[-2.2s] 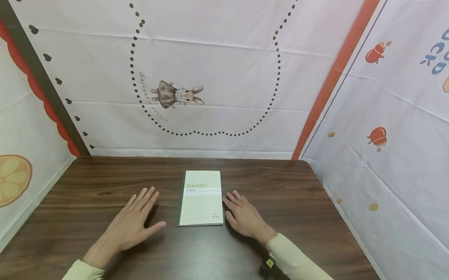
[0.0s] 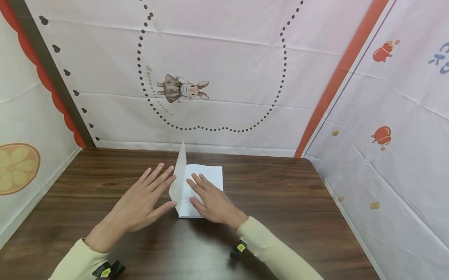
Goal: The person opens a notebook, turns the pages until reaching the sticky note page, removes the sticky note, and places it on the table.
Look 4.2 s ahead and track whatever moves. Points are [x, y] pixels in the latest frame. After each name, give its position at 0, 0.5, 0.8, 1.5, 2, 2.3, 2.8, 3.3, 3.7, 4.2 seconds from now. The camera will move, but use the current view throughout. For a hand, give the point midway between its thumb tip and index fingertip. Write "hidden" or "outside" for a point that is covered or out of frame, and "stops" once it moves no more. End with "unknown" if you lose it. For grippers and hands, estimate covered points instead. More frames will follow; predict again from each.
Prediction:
left hand: [172, 190] [155, 189] [146, 191] [139, 199] [140, 206] [140, 206] [141, 206] [142, 204] [155, 188] [198, 203]
right hand: [185, 189] [203, 189] [206, 200] [211, 204] [212, 205] unknown

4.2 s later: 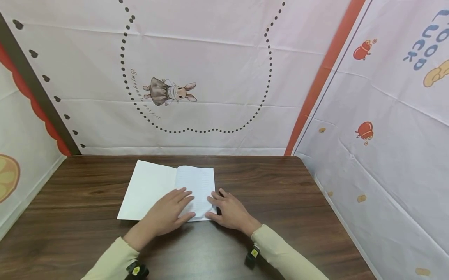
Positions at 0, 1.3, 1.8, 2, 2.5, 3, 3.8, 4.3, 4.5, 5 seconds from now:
left hand: [190, 206] [189, 200] [169, 187] [162, 188] [143, 193] [145, 208] [141, 212] unknown

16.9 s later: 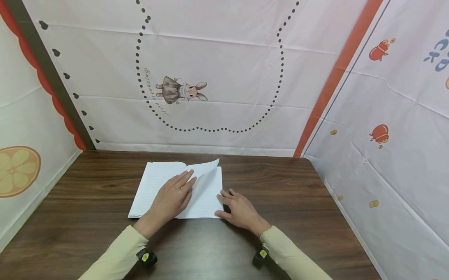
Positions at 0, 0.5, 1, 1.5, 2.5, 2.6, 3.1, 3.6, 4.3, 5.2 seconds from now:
left hand: [191, 184] [169, 184] [152, 189] [142, 196] [145, 207] stops

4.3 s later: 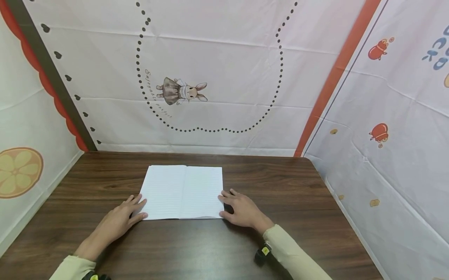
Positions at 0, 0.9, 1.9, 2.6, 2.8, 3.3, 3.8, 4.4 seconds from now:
left hand: [144, 209] [144, 208] [192, 185] [209, 209] [211, 209] [213, 210] [210, 210] [207, 202]

